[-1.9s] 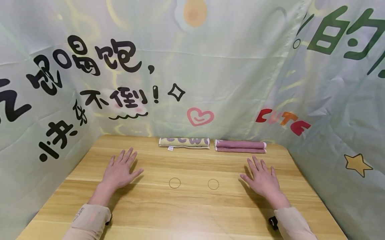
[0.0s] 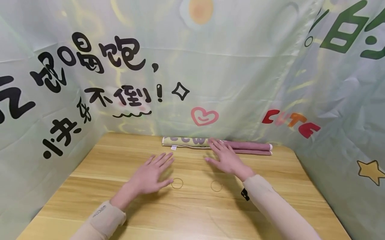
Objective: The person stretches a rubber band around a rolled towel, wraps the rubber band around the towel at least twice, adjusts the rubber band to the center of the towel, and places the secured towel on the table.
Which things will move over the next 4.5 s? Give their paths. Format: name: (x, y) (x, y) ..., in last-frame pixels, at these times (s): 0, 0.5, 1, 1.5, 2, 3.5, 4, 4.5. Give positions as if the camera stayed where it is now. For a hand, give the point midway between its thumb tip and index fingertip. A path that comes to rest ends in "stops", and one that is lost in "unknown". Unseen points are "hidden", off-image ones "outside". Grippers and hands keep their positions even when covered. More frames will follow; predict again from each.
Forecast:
yellow and purple patterned rolled towel: (188, 142) (188, 142) (188, 142) (187, 142) (185, 149) (215, 147) (223, 157) (220, 166)
thin brown rubber band: (177, 183) (177, 183) (177, 183) (180, 185) (179, 187) hidden (192, 153) (196, 151)
left hand: (177, 170) (185, 181) (184, 187) (183, 188) (181, 188) (184, 160) (194, 150) (199, 146)
right hand: (210, 150) (193, 145) (185, 144) (180, 144) (178, 152) (208, 142) (223, 149) (219, 154)

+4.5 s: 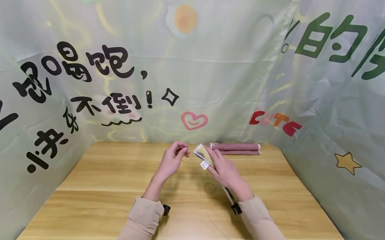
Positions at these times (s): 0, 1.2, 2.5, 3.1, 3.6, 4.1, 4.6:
yellow and purple patterned rolled towel: (212, 167) (210, 172) (209, 169) (213, 166) (216, 164) (212, 163) (221, 170)
thin brown rubber band: (188, 154) (191, 159) (190, 159) (198, 159) (202, 160) (205, 161) (208, 162)
left hand: (190, 149) (194, 153) (195, 156) (200, 161) (207, 160) (214, 168) (212, 169)
right hand: (210, 156) (205, 164) (206, 166) (213, 158) (215, 155) (211, 159) (222, 155)

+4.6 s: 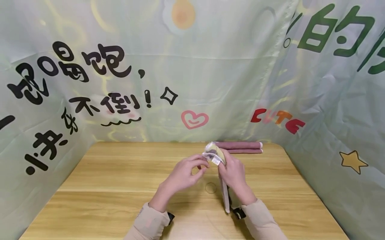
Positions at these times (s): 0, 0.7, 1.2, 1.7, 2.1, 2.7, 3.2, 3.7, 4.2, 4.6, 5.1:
yellow and purple patterned rolled towel: (221, 170) (223, 170) (221, 173) (222, 180) (223, 175) (222, 174) (220, 172) (215, 171) (214, 174) (216, 174) (215, 177)
thin brown rubber band: (208, 162) (213, 159) (216, 171) (215, 175) (218, 166) (218, 165) (205, 161) (200, 165) (194, 175) (197, 167) hidden
left hand: (212, 169) (207, 172) (226, 190) (231, 182) (228, 181) (224, 171) (210, 161) (209, 169) (202, 170) (202, 162) (210, 166)
right hand: (222, 155) (228, 151) (220, 158) (222, 155) (226, 151) (229, 150) (226, 152) (208, 169) (204, 176) (203, 174) (206, 169)

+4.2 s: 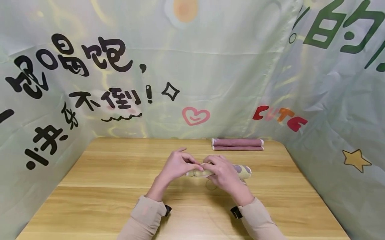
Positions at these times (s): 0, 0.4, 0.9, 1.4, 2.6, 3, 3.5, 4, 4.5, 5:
yellow and purple patterned rolled towel: (215, 171) (218, 172) (217, 175) (213, 163) (215, 173) (217, 174) (223, 176) (217, 171) (215, 173) (213, 172)
thin brown rubber band: (196, 172) (199, 165) hidden hidden (202, 158) (204, 152) (209, 164) (202, 168) (206, 168) (203, 167)
left hand: (203, 167) (204, 159) (212, 163) (220, 171) (207, 159) (209, 152) (215, 166) (208, 171) stops
right hand: (205, 173) (205, 171) (208, 166) (212, 166) (214, 160) (220, 158) (220, 164) (216, 170) (208, 171) (210, 172)

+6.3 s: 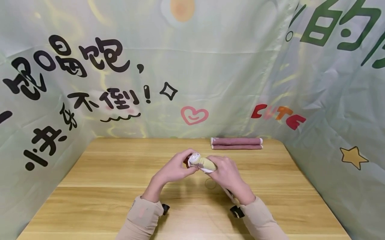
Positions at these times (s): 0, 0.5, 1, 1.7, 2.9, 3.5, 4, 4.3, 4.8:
yellow and purple patterned rolled towel: (212, 170) (211, 168) (214, 184) (213, 185) (213, 193) (209, 189) (202, 199) stops
left hand: (203, 165) (203, 159) (200, 158) (200, 159) (200, 163) (199, 153) (195, 158) (198, 159) (200, 160)
right hand: (207, 167) (207, 167) (207, 162) (206, 162) (203, 175) (202, 165) (199, 165) (201, 166) (202, 169)

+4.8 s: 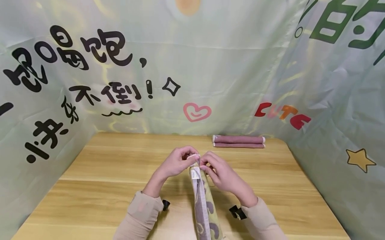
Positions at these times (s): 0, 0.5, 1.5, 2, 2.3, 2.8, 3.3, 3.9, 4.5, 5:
yellow and purple patterned rolled towel: (204, 200) (203, 198) (203, 197) (205, 198) (206, 198) (207, 198) (205, 197) (210, 195) (208, 193) (208, 193)

